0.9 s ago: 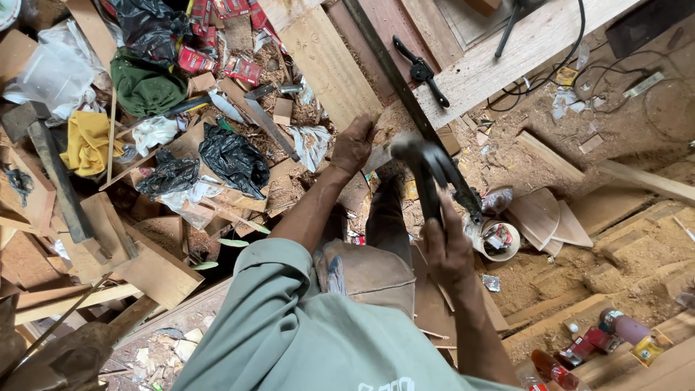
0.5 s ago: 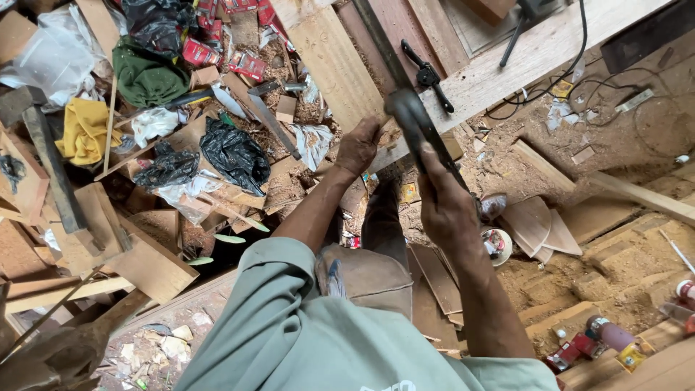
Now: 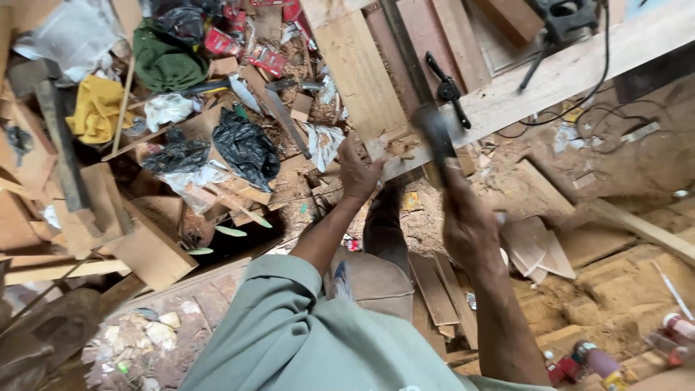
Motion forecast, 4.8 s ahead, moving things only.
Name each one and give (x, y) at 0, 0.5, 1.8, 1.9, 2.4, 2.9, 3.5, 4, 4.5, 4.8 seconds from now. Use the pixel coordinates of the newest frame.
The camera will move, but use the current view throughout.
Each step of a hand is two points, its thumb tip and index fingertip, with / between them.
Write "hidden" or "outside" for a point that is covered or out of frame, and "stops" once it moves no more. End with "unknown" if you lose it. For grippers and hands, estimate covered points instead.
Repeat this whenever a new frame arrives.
black claw hammer: (439, 141) (497, 177) (459, 157) (503, 178) (473, 176) (507, 135) (555, 73) (538, 62) stops
left hand: (386, 157)/(355, 133) (388, 156)/(377, 146) (388, 152)/(378, 141) (389, 153)/(379, 141) (391, 154)/(377, 144) (373, 145)/(362, 146) (373, 147)/(363, 128) (362, 134)/(353, 140) (164, 125)/(171, 134) (166, 70)/(127, 68)
right hand: (461, 198)/(470, 166) (447, 205)/(456, 176) (453, 214)/(455, 187) (456, 222)/(453, 199) (468, 220)/(485, 189) (513, 158)/(534, 146) (558, 96)/(579, 88) (357, 100)/(351, 89) (306, 65)/(312, 40) (305, 62)/(312, 34)

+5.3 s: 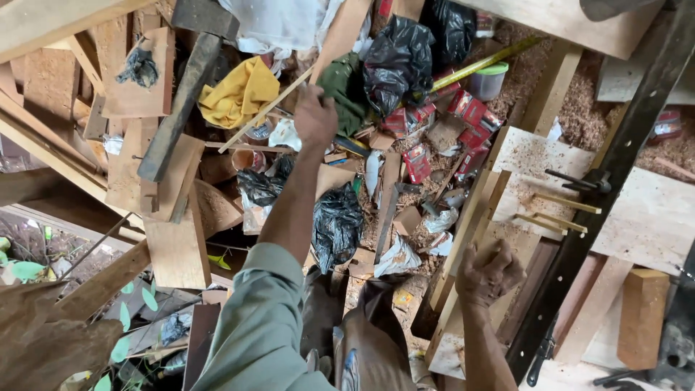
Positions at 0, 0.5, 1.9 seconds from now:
thin wooden stick: hidden (342, 94) (356, 209)

